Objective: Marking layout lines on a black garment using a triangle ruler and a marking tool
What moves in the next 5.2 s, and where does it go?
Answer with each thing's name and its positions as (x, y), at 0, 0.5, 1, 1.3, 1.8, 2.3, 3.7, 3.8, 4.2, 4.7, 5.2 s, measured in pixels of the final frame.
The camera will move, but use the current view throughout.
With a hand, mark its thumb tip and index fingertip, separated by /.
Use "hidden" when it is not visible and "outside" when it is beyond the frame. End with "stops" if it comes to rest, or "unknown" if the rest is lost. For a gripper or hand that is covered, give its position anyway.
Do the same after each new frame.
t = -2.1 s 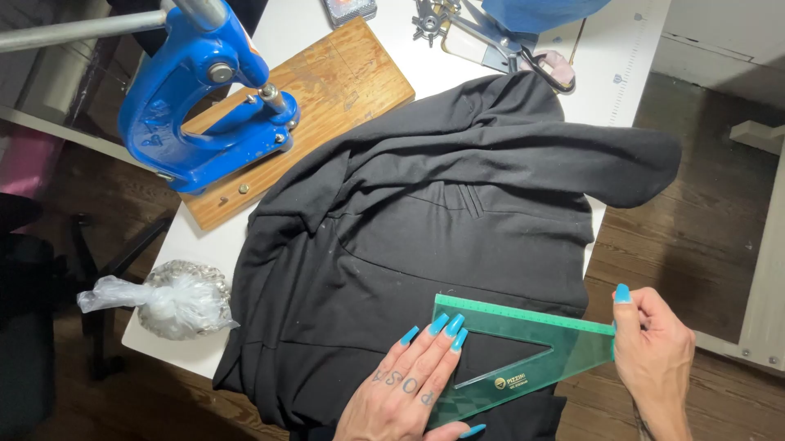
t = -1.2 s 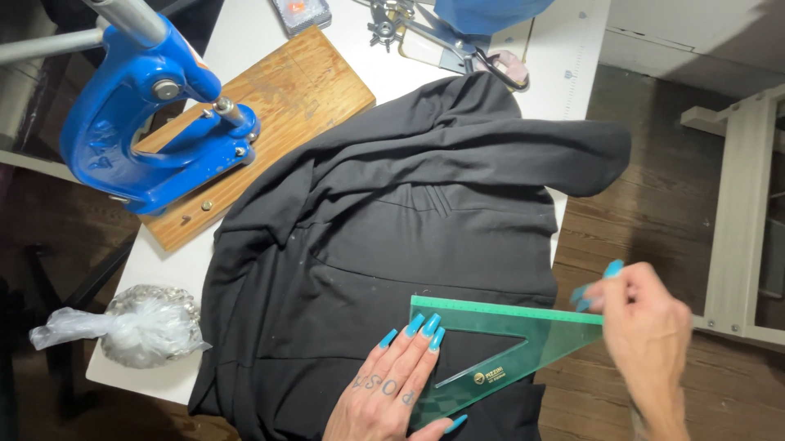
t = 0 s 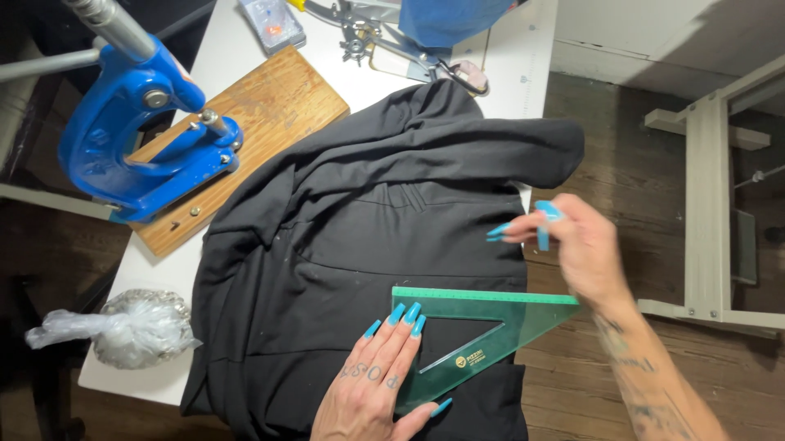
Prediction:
green transparent triangle ruler: (460, 337) (458, 338) (459, 338) (459, 339) (459, 339) (458, 337) (456, 340) (456, 339) (449, 341) (444, 346) (435, 354)
left hand: (440, 403)/(415, 338) (440, 403)/(414, 339) (442, 410)/(414, 341) (441, 411)/(415, 340) (440, 411)/(414, 341) (440, 410)/(414, 339) (435, 411)/(410, 342) (435, 409)/(411, 341) (433, 407)/(408, 340) (430, 417)/(407, 346) (423, 423)/(401, 350)
right hand: (538, 214)/(513, 228) (585, 257)/(574, 282) (576, 254)/(569, 281) (576, 256)/(568, 279) (574, 256)/(566, 277) (577, 258)/(569, 278) (571, 260)/(563, 282) (571, 259)/(563, 281) (717, 252)/(680, 289) (450, 298)/(465, 302) (444, 292)/(462, 289)

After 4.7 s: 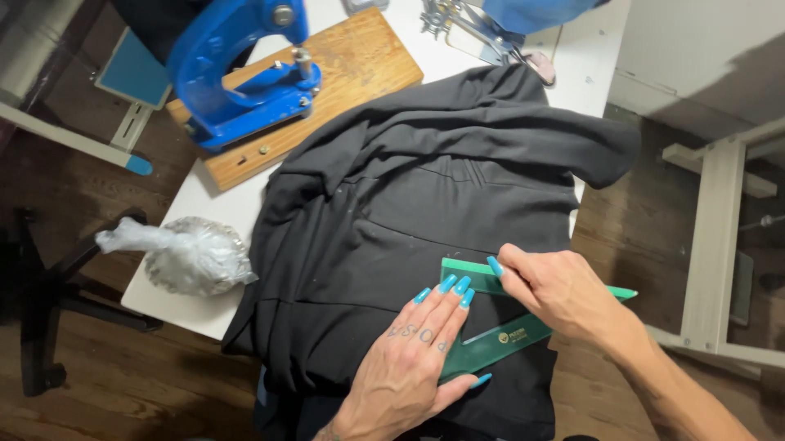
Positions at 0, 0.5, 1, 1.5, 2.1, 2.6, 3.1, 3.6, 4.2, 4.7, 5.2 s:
right hand: (505, 272)/(519, 277) (493, 267)/(512, 267) (498, 267)/(515, 269) (498, 260)/(513, 269) (578, 265)/(596, 290) (538, 270)/(564, 285) (523, 264)/(548, 276) (524, 268)/(548, 276) (569, 257)/(586, 284) (585, 272)/(608, 296) (583, 271)/(601, 290)

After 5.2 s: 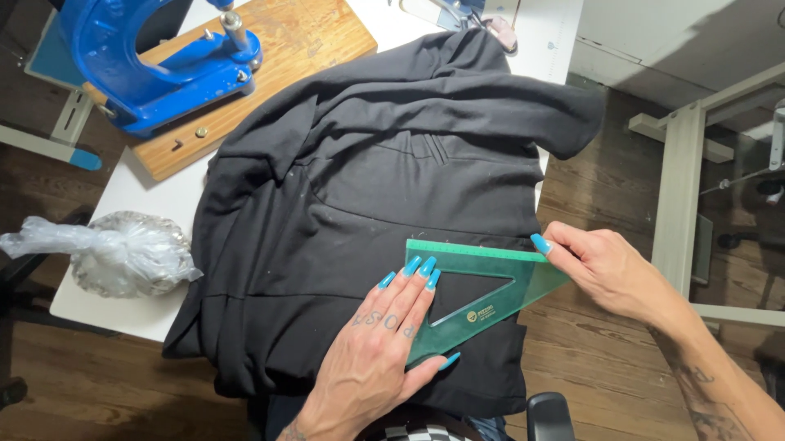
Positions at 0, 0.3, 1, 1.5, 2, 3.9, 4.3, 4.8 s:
green transparent triangle ruler: (470, 293) (470, 293) (469, 294) (468, 295) (464, 295) (530, 351) (435, 330) (415, 335)
left hand: (447, 361)/(430, 291) (447, 361)/(430, 291) (446, 362)/(428, 294) (444, 363)/(428, 294) (442, 363)/(426, 294) (378, 345)/(389, 317) (374, 344)/(349, 285) (373, 329)/(341, 290)
right hand: (545, 245)/(563, 263) (528, 248)/(548, 263) (523, 248)/(551, 261) (519, 249)/(549, 260) (519, 255)/(539, 259) (667, 329)/(658, 329) (568, 278)/(566, 303) (521, 249)/(546, 264)

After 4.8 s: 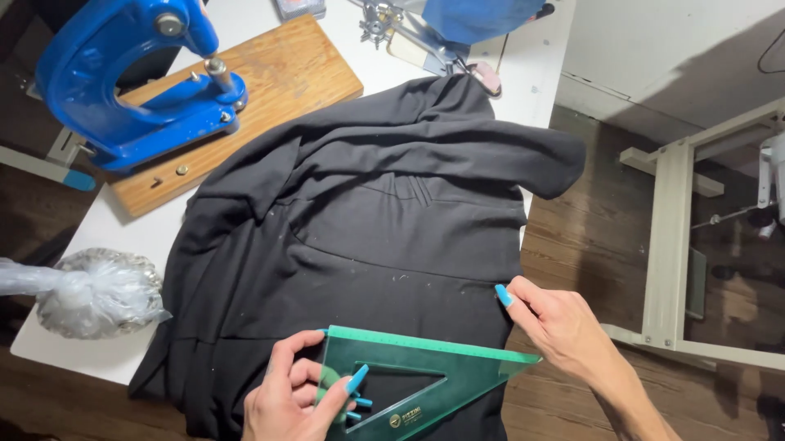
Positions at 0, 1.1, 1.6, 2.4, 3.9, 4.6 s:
green transparent triangle ruler: (395, 388) (394, 392) (395, 392) (395, 389) (353, 389) (337, 387)
left hand: (351, 381)/(320, 338) (349, 381)/(323, 339) (351, 379)/(325, 339) (354, 380)/(327, 340) (323, 369)/(290, 331) (301, 350)/(285, 295)
right hand: (507, 298)/(532, 315) (503, 301)/(524, 317) (492, 295)/(514, 309) (458, 284)/(485, 287) (364, 264)/(385, 262) (331, 259)/(353, 256)

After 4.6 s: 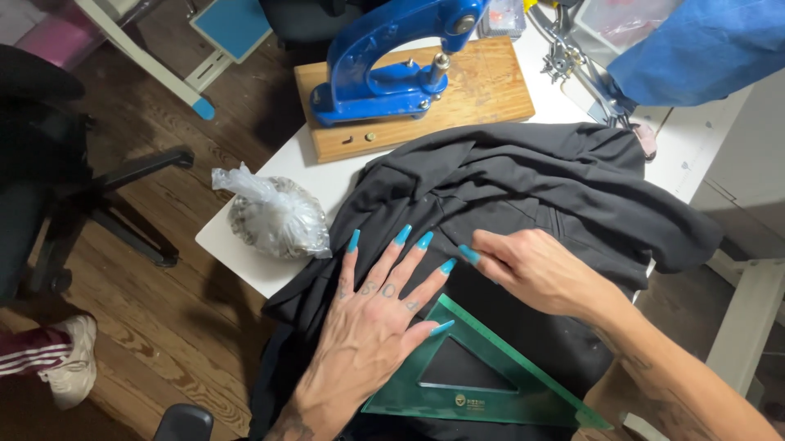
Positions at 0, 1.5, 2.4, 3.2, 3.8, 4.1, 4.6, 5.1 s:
green transparent triangle ruler: (469, 371) (448, 377) (450, 378) (463, 383) (491, 410) outside (643, 424) outside
black garment: (491, 255) (491, 255) (491, 255) (491, 255) (491, 255) (491, 255) (497, 267) (521, 292)
left hand: (434, 326)/(444, 274) (432, 340)/(433, 287) (443, 352)/(450, 307) (439, 373)/(459, 311) (444, 432)/(488, 403) outside/(474, 434) (421, 265)/(438, 216) (464, 310)/(490, 263)
right hand: (479, 256)/(501, 261) (478, 254)/(495, 262) (490, 282)/(505, 283) (635, 266)/(622, 287) outside outside outside outside

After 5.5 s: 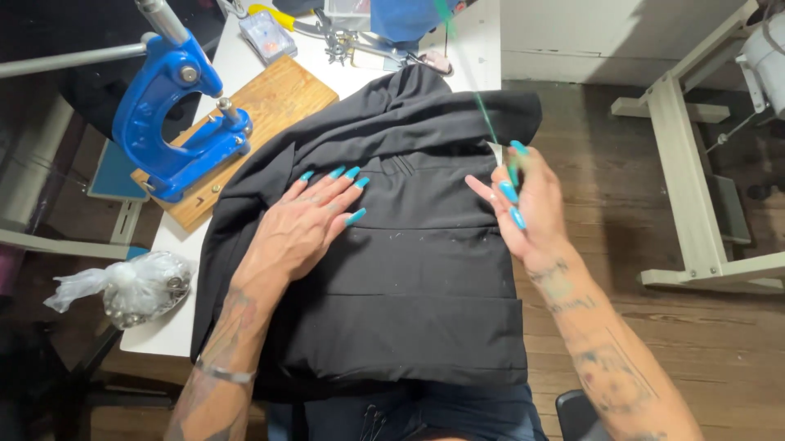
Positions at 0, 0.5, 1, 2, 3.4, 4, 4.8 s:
green transparent triangle ruler: (466, 67) (453, 66) (525, 68) (477, 294) (456, 334) (460, 284) (461, 293)
black garment: (374, 227) (369, 220) (378, 209) (398, 228) stops
left hand: (345, 220)/(359, 189) (342, 195)/(351, 160) (357, 191)/(366, 162) (411, 245)/(391, 215) (439, 204)/(447, 199) (426, 224)/(418, 221) (468, 301)/(474, 249)
right hand: (512, 148)/(517, 171) (489, 114)/(499, 139) (570, 141)/(579, 171) (533, 384)/(518, 405) (541, 432)/outside (520, 412)/(500, 419) (516, 428)/(495, 440)

